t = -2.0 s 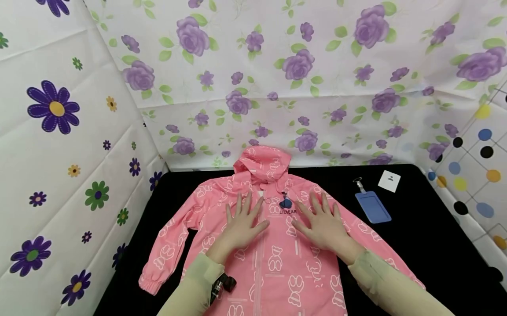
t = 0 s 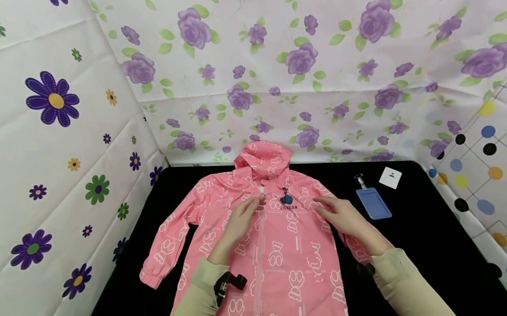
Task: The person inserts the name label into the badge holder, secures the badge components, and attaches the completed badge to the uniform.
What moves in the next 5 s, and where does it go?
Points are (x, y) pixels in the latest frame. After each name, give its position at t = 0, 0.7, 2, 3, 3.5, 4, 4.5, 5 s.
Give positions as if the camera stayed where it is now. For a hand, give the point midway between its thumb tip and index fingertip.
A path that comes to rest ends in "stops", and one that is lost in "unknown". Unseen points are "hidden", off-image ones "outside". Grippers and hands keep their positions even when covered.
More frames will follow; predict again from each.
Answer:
blue badge holder frame: (374, 203) (374, 203) (373, 202) (372, 203) (373, 202) (369, 194) (359, 189) (345, 185)
metal badge clip with clear strap: (360, 180) (360, 180) (360, 180) (360, 180) (362, 178) (362, 170) (360, 163) (355, 159)
blue badge holder back cover: (374, 203) (374, 203) (373, 202) (372, 203) (373, 202) (369, 194) (359, 189) (345, 185)
left hand: (259, 197) (258, 199) (251, 204) stops
right hand: (310, 202) (325, 197) (366, 194) (364, 197) (364, 197) (362, 186) (355, 177) (342, 175)

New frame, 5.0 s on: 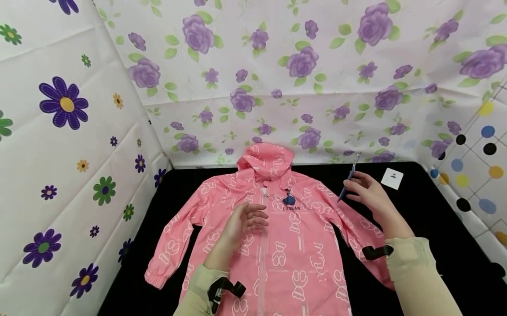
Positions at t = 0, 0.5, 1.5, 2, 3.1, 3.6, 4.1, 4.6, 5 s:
blue badge holder frame: (347, 185) (329, 190) (299, 203) (294, 205) (285, 204) (280, 204) stops
metal badge clip with clear strap: (356, 160) (346, 168) (323, 195) (320, 198) (310, 204) (305, 207) stops
blue badge holder back cover: (347, 185) (329, 190) (299, 203) (294, 205) (285, 204) (280, 204) stops
left hand: (255, 203) (263, 197) (279, 208) (276, 207) (268, 203) (264, 201) stops
right hand: (344, 175) (327, 182) (300, 201) (298, 201) (307, 202) (304, 206) (306, 206) (302, 204) (302, 205)

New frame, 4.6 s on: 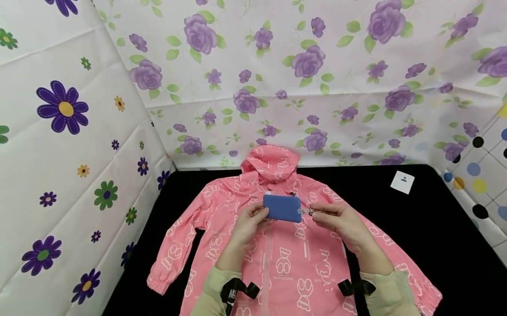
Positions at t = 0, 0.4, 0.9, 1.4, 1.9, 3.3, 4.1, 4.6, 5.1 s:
blue badge holder frame: (282, 208) (282, 208) (297, 215) (298, 206) (295, 207) (297, 219) (299, 221) (299, 215) (297, 207)
blue badge holder back cover: (282, 208) (282, 208) (297, 215) (298, 206) (295, 207) (297, 219) (299, 221) (299, 215) (297, 207)
left hand: (266, 205) (267, 204) (269, 203) (291, 201) (295, 202) (292, 208) (291, 210) (288, 203) (284, 197)

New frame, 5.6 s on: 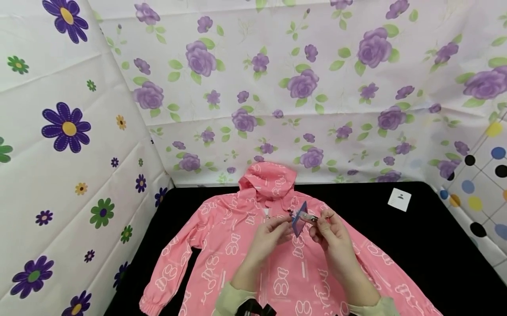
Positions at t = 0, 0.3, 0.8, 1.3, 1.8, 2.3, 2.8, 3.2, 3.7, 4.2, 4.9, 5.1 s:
blue badge holder frame: (299, 219) (297, 221) (296, 221) (295, 217) (297, 220) (295, 219) (289, 217) (287, 217) (283, 215) stops
metal badge clip with clear strap: (311, 219) (309, 220) (310, 219) (323, 215) (325, 215) (324, 215) (322, 215) (321, 213) (320, 212) (317, 220) (314, 225) (313, 227)
blue badge holder back cover: (299, 219) (297, 221) (296, 221) (295, 217) (297, 220) (295, 219) (289, 217) (287, 217) (283, 215) stops
left hand: (286, 219) (294, 226) (290, 225) (280, 217) (280, 219) (278, 217) (274, 216) (272, 216) (268, 213) stops
right hand: (314, 216) (314, 217) (315, 216) (326, 211) (327, 209) (326, 210) (325, 213) (327, 215) (324, 217) (318, 216) (313, 221) (312, 223)

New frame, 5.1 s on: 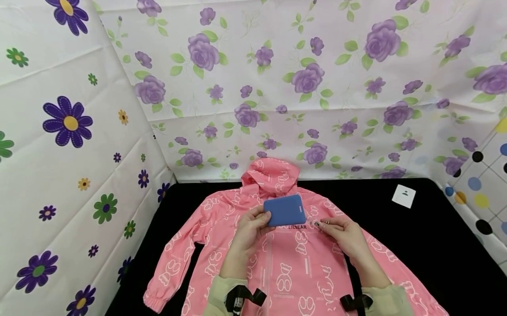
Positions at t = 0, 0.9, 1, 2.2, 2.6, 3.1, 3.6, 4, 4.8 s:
blue badge holder frame: (284, 211) (283, 209) (283, 209) (286, 210) (292, 215) (297, 220) (300, 222) (299, 222) (301, 225)
blue badge holder back cover: (284, 211) (283, 209) (283, 209) (286, 210) (292, 215) (297, 220) (300, 222) (299, 222) (301, 225)
left hand: (269, 209) (267, 208) (268, 208) (271, 209) (275, 212) (280, 216) (281, 218) stops

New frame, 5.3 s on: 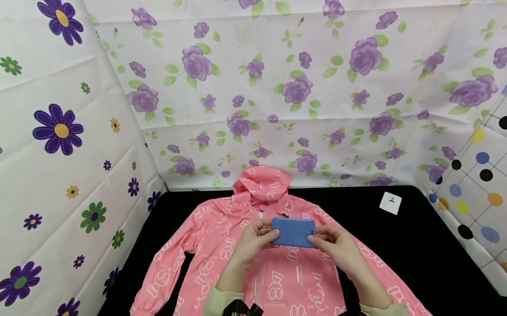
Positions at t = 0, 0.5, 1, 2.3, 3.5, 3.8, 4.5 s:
blue badge holder frame: (293, 232) (293, 232) (295, 235) (294, 235) (283, 227) (281, 227) (273, 220)
blue badge holder back cover: (293, 232) (294, 232) (298, 235) (300, 236) (310, 229) (314, 227) (315, 225)
left hand: (275, 226) (275, 227) (276, 230) (276, 229) (266, 223) (266, 222) (260, 217)
right hand: (305, 232) (305, 232) (306, 234) (305, 234) (316, 225) (320, 223) (323, 225)

